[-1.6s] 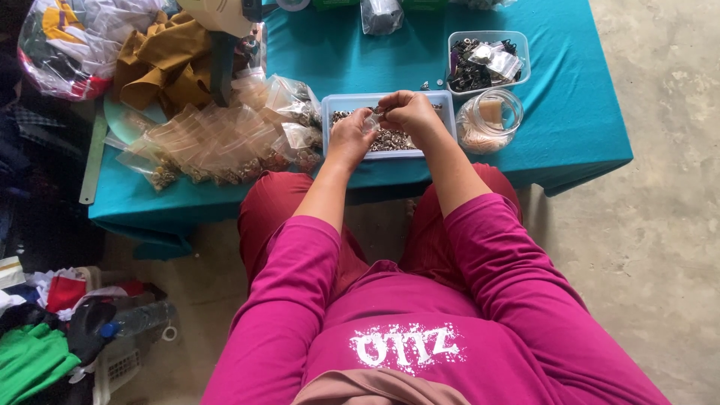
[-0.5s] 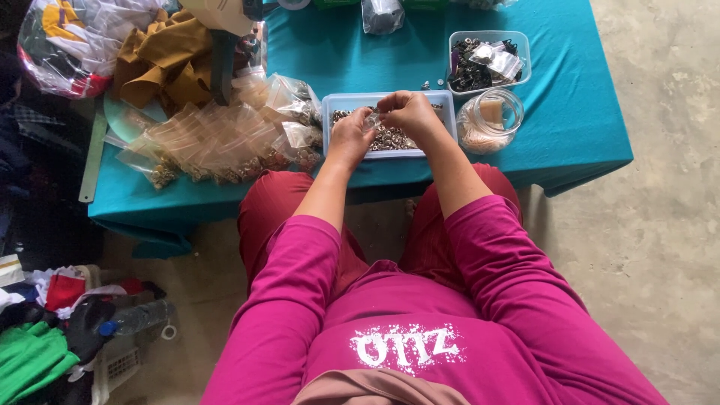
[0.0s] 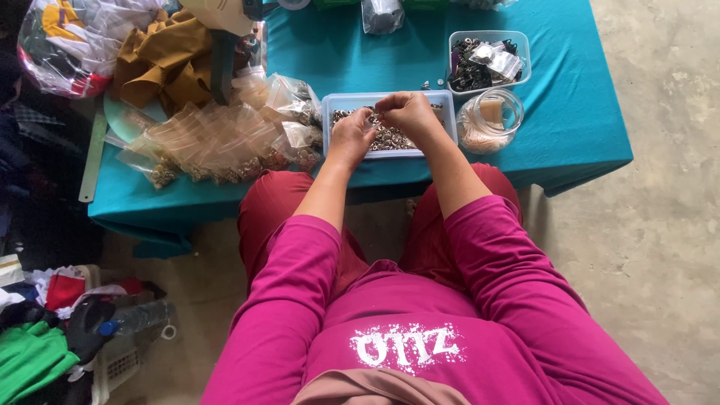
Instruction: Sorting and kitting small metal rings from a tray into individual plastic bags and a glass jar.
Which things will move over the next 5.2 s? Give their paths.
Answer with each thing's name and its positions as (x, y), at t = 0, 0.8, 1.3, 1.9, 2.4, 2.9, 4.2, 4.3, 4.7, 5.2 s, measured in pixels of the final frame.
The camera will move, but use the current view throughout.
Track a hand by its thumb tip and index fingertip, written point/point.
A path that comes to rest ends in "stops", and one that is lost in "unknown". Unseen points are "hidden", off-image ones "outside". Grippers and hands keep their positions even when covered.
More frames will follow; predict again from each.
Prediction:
small clear plastic bag: (370, 121) (370, 120) (369, 119) (354, 111) (344, 100) (352, 109) (368, 125) stops
left hand: (376, 133)/(372, 113) (375, 132)/(372, 114) (375, 130)/(370, 112) (367, 117)/(358, 99) (355, 106)/(343, 90) (363, 112)/(352, 96) (378, 138)/(369, 115) stops
right hand: (383, 117)/(375, 105) (381, 115)/(368, 103) (384, 117)/(358, 101) (386, 118)/(370, 114) (353, 141)/(367, 150) (379, 149)/(377, 126) (393, 113)/(392, 96) (391, 112)/(388, 97) (384, 117)/(378, 103) (382, 118)/(376, 106)

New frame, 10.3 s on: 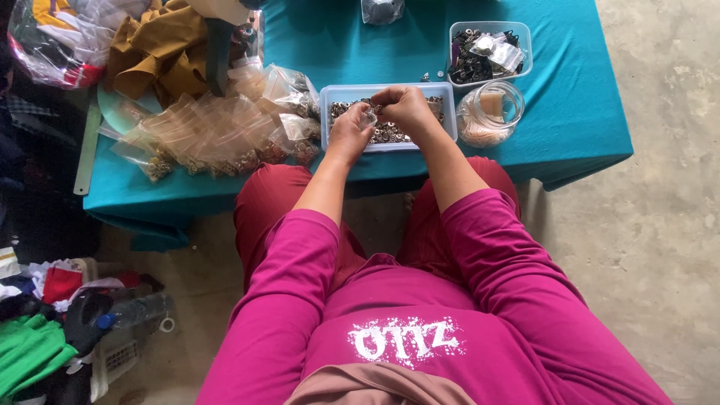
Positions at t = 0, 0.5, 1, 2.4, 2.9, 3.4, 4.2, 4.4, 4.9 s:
small clear plastic bag: (368, 118) (367, 119) (367, 118) (364, 116) (371, 109) (376, 113) (339, 83) (314, 48) (298, 71)
small clear plastic bag: (434, 110) (434, 110) (434, 110) (434, 110) (434, 110) (434, 110) (434, 110) (434, 110) (421, 123)
left hand: (372, 129)/(370, 107) (373, 129)/(370, 106) (372, 128)/(370, 107) (371, 125)/(371, 98) (382, 121)/(380, 113) (385, 131)/(386, 122) (337, 79)/(340, 75) (307, 53)/(309, 45) (287, 78)/(278, 66)
right hand: (380, 111)/(371, 97) (382, 110)/(370, 93) (382, 107)/(369, 97) (370, 118)/(367, 117) (371, 94)/(375, 64) (380, 100)/(383, 108) (391, 117)/(389, 112) (393, 113)/(392, 111) (418, 108)/(417, 105)

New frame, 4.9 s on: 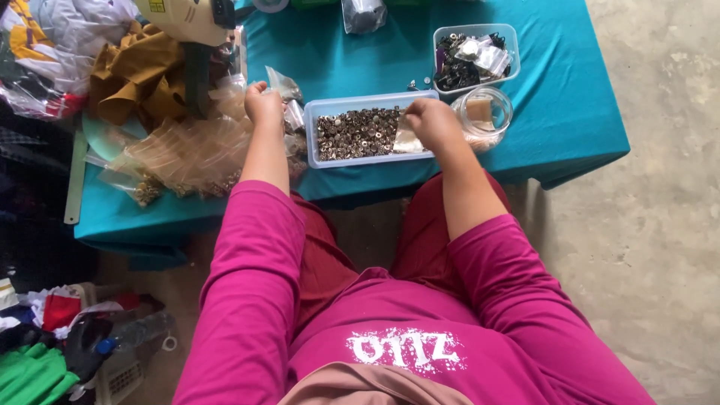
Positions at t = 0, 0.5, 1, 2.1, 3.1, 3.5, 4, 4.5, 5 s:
small clear plastic bag: (408, 136) (402, 138) (366, 120) (361, 143) (361, 183) (344, 185) (351, 185) (340, 186) (345, 189)
left hand: (273, 95)/(263, 83) (311, 113)/(294, 94) (360, 136)/(364, 122) (363, 137)/(368, 140) (380, 182)/(383, 174) (375, 178)/(376, 168) (369, 167)/(373, 159) (366, 159)/(373, 159) (368, 172)/(372, 171)
right hand: (405, 121)/(404, 117) (391, 146)/(405, 138) (384, 116)/(378, 118) (371, 142)/(366, 138) (377, 198)/(370, 194) (369, 174)/(359, 178) (370, 169)/(357, 168) (366, 165)/(354, 162) (365, 179)/(359, 181)

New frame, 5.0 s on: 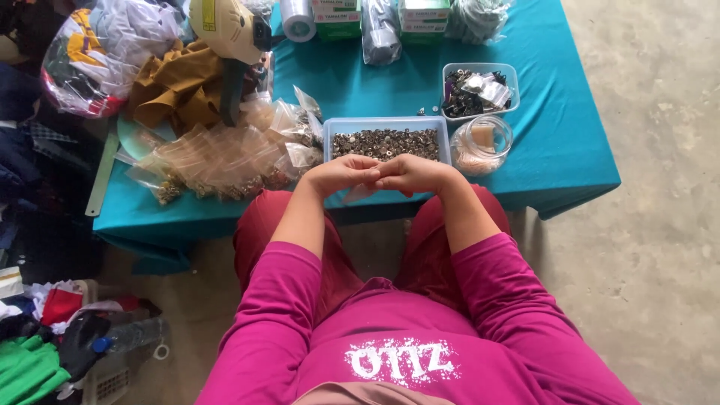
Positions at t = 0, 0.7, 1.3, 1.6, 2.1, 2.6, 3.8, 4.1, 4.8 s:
small clear plastic bag: (360, 190) (363, 167) (350, 139) (349, 131) (352, 132) (364, 139) (370, 142) stops
left hand: (381, 177)/(385, 177) (372, 152)/(379, 146) (364, 135)/(352, 111) (365, 129)/(348, 104) (366, 139)/(355, 113) (371, 149)/(366, 125) (373, 152)/(371, 130) stops
right hand: (378, 185)/(372, 187) (387, 136)/(381, 130) (386, 165)/(392, 150) (392, 156)/(385, 153) (392, 134)/(388, 124) (390, 131)/(388, 116) (383, 135)/(379, 126) stops

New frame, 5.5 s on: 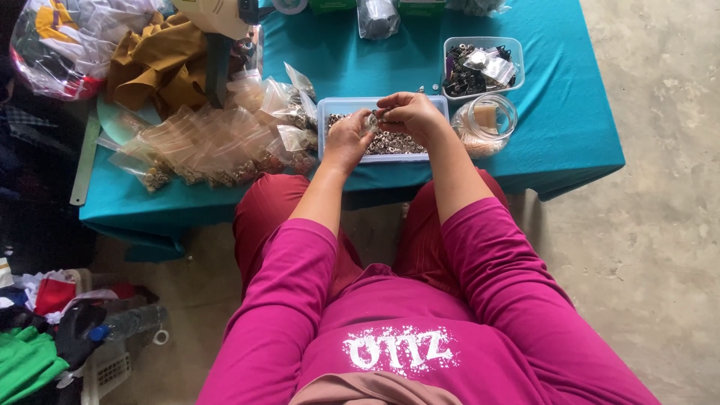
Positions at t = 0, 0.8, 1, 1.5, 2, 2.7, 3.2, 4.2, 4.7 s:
handful of small metal rings: (382, 114) (381, 112) (381, 113) (394, 105) (384, 114) stops
left hand: (374, 133)/(371, 113) (375, 130)/(371, 113) (374, 128)/(368, 111) (374, 122)/(366, 99) (376, 130)/(371, 110) stops
right hand: (383, 117)/(377, 102) (383, 116)/(377, 101) (384, 116)/(378, 103) (392, 106)/(388, 90) (383, 114)/(378, 100) stops

